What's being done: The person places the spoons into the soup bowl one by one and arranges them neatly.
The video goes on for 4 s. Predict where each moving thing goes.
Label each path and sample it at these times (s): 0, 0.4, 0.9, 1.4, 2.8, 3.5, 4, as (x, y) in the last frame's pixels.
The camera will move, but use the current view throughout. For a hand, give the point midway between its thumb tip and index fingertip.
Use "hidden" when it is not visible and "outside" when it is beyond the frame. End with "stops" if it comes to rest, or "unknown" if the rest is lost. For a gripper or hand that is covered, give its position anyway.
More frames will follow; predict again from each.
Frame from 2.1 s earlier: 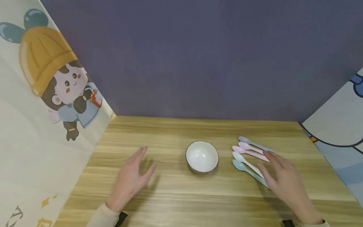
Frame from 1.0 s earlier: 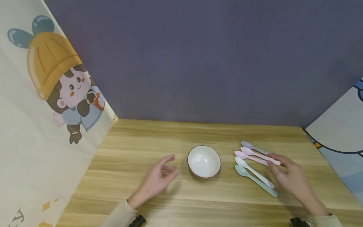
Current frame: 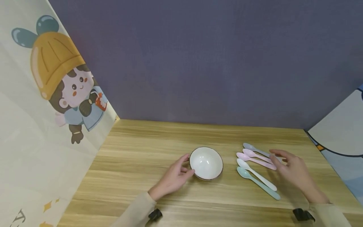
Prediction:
right hand: (273, 155) (271, 151) (272, 151) (267, 153) (264, 154) (267, 155) (262, 154)

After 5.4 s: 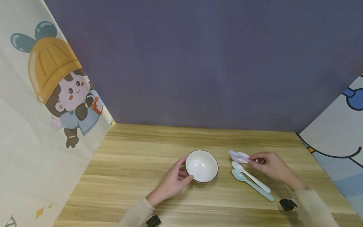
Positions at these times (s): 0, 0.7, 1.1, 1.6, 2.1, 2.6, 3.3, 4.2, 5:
gray-blue plastic spoon: (247, 160) (241, 161) (239, 162) (234, 163) (229, 165) (221, 166) (215, 166) (211, 166) (210, 166)
right hand: (251, 163) (246, 165) (243, 166) (239, 167) (234, 169) (226, 170) (218, 169) (214, 168) (218, 164)

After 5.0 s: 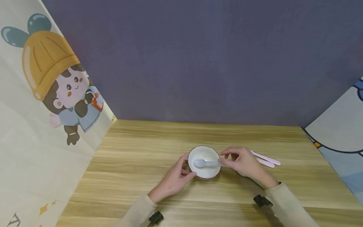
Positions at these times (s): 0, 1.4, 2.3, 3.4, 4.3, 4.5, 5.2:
right hand: (222, 160) (242, 154) (253, 154) (265, 155) (264, 158) stops

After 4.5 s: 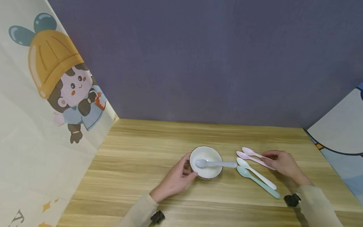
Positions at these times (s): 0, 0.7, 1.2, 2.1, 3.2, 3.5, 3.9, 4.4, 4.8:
pink plastic spoon: (261, 156) (262, 156) (261, 156) (261, 156) (258, 156) (256, 156) (253, 156) (250, 157) (248, 157)
right hand: (265, 159) (265, 160) (265, 159) (264, 159) (261, 159) (260, 159) (258, 158) (255, 158) (252, 159)

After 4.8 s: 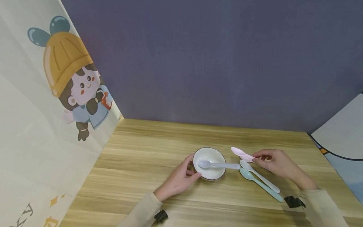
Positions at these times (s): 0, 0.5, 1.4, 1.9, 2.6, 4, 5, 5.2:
pink plastic spoon: (251, 157) (246, 157) (237, 158) (232, 157) (225, 159) (217, 162) (217, 164) (218, 165)
right hand: (255, 161) (250, 160) (242, 162) (237, 161) (230, 163) (221, 164) (223, 162) (225, 162)

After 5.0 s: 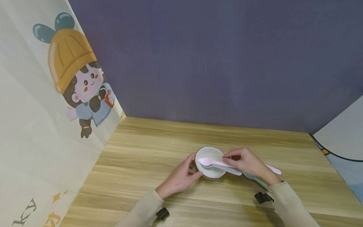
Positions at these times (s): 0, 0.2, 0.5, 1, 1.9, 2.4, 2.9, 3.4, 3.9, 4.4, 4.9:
right hand: (225, 162) (227, 161) (229, 160) (236, 158) (244, 160) (248, 163) (254, 164) (260, 165) (262, 165) stops

